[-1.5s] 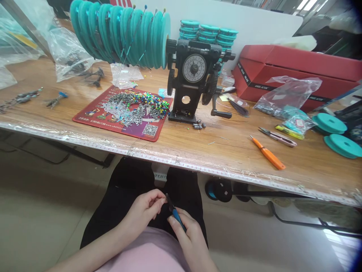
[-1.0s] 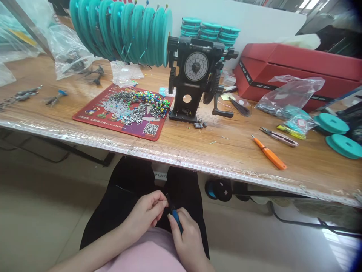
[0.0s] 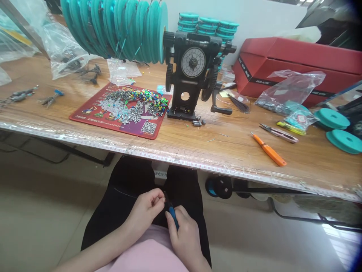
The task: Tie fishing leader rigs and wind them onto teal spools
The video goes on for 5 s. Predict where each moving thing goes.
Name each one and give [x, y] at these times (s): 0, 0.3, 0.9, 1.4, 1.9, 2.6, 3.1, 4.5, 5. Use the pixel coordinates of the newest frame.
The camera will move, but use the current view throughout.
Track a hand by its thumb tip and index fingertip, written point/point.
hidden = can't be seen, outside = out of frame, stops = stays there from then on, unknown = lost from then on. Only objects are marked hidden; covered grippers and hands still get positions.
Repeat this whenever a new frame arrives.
blue-handled pliers: [173, 213] [175, 210] [342, 161] [338, 162] stops
thin beaded fishing leader rig: [165, 199] [167, 197] [171, 198] [169, 204] [169, 199] [168, 203] [168, 201] [173, 204] [165, 198]
left hand: [164, 199]/[163, 207] [166, 197]/[167, 206] [166, 197]/[166, 208] [167, 204]/[169, 212] [165, 195]/[167, 208] [165, 195]/[166, 206] [160, 196]/[165, 197] [170, 203]/[172, 214] [156, 206]/[160, 205]
right hand: [170, 214]/[169, 221] [171, 210]/[168, 225] [323, 161]/[327, 173] [173, 207]/[166, 204] [173, 204]/[167, 213] [176, 204]/[175, 209] [179, 203]/[176, 208] [179, 204]/[177, 209] [186, 202]/[183, 206]

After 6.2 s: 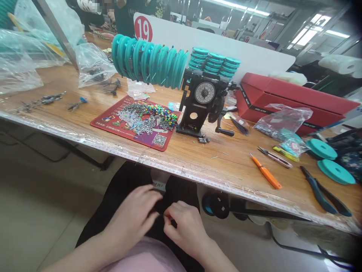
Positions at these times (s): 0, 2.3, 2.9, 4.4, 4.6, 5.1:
yellow lighter: [286, 154] [311, 135] [173, 206] [158, 212] stops
thin beaded fishing leader rig: [163, 215] hidden [163, 208] [153, 208] stops
right hand: [172, 220]/[169, 223] [293, 149]/[289, 148] [167, 208]/[169, 215] [159, 204]/[158, 219] stops

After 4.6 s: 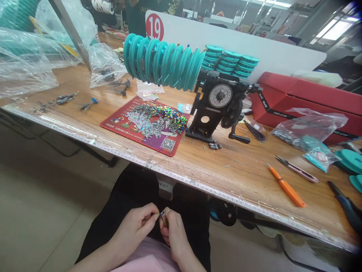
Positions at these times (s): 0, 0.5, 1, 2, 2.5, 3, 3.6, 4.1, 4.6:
yellow lighter: [165, 220] [165, 220] [170, 211] [175, 220] [175, 220] [174, 221] [173, 220] [170, 219] [177, 212]
left hand: [159, 215]/[159, 225] [159, 214]/[160, 225] [160, 214]/[161, 222] [159, 216]/[164, 224] [159, 217]/[161, 226] [160, 217]/[160, 226] [161, 215]/[160, 225] [162, 209]/[161, 221] [159, 204]/[157, 213]
right hand: [166, 211]/[165, 227] [166, 209]/[166, 228] [171, 207]/[167, 222] [171, 221]/[163, 213] [171, 222]/[163, 216] [170, 222]/[163, 218] [171, 219]/[166, 219] stops

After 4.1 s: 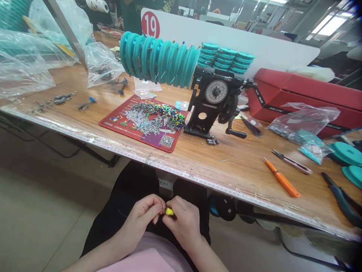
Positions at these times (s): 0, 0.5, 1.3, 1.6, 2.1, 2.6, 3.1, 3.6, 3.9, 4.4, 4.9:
yellow lighter: [171, 213] [177, 207] [172, 217] [169, 218] [174, 216] [172, 218] [175, 213] [185, 210] [180, 211] [182, 207] [173, 208]
thin beaded fishing leader rig: [165, 209] [163, 209] [165, 212] [163, 213] [164, 211] [165, 215] [165, 208] [158, 205] [158, 204] [154, 207] [148, 216]
left hand: [163, 203]/[161, 214] [159, 199]/[158, 207] [160, 201]/[160, 209] [161, 204]/[159, 215] [158, 200]/[158, 210] [162, 204]/[161, 215] [159, 205]/[158, 216] [147, 205]/[145, 215] [140, 187]/[137, 195] [138, 188]/[136, 200] [130, 193]/[132, 197]
right hand: [171, 211]/[167, 213] [171, 212]/[166, 214] [172, 218]/[165, 214] [171, 218]/[167, 218] [171, 216]/[163, 215] [171, 217]/[167, 220] [177, 215]/[172, 215] [185, 213]/[178, 211] [181, 214]/[173, 215] [179, 212]/[173, 213] [166, 214]/[162, 217]

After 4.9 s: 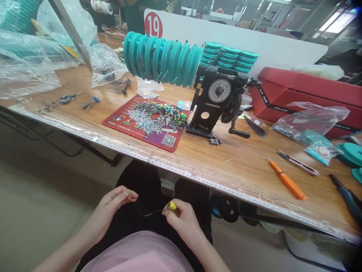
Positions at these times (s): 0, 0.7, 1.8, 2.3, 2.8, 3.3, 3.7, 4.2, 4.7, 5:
yellow lighter: [174, 207] [175, 210] [173, 212] [174, 216] [168, 219] [177, 214] [177, 217] [176, 221] [181, 213] [180, 215]
thin beaded fishing leader rig: [149, 215] [151, 211] [158, 212] [160, 214] [159, 215] [164, 212] [163, 216] [164, 223] [168, 218] [171, 216]
left hand: [132, 192]/[134, 195] [135, 189]/[137, 185] [153, 214]/[152, 223] [155, 214]/[154, 221] [155, 212]/[153, 221] [157, 213]/[158, 218] [158, 216]/[159, 220] [158, 222]/[156, 230] [165, 218]/[162, 229] [168, 215]/[167, 224]
right hand: [168, 213]/[164, 216] [170, 216]/[166, 219] [174, 216]/[167, 216] [172, 218]/[164, 214] [173, 219]/[167, 216] [176, 216]/[169, 214] [171, 219]/[165, 215] [178, 224]/[169, 222] [178, 219]/[171, 220] [181, 218]/[173, 218]

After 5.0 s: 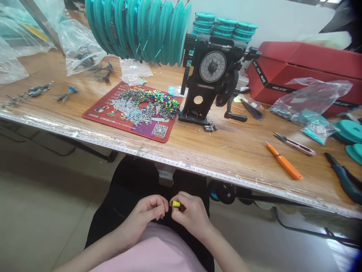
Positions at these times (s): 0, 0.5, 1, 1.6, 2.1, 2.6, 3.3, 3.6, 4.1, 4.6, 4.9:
yellow lighter: [178, 205] [178, 205] [179, 202] [182, 202] [196, 206] [202, 202] [267, 187] [323, 155] [333, 154] [359, 155] [359, 155]
thin beaded fishing leader rig: [168, 208] [165, 204] [159, 198] [156, 203] [180, 203] [185, 200] [224, 185] [222, 176] [215, 180] [213, 176] [229, 181]
left hand: [165, 207]/[163, 216] [161, 202]/[162, 209] [137, 188]/[138, 198] [132, 190]/[134, 196] [176, 202]/[176, 208] [179, 201]/[181, 209] [216, 187]/[213, 200] [231, 180]/[225, 190] [219, 181]/[210, 189] [211, 178]/[213, 183] [233, 191]/[235, 187]
right hand: [178, 208]/[170, 208] [179, 206]/[171, 206] [179, 205]/[171, 205] [181, 205]/[174, 207] [195, 206]/[186, 206] [201, 204]/[192, 204] [251, 188]/[241, 190] [309, 157]/[301, 153] [308, 151]/[303, 143] [199, 186]/[193, 198] [234, 174]/[223, 187]

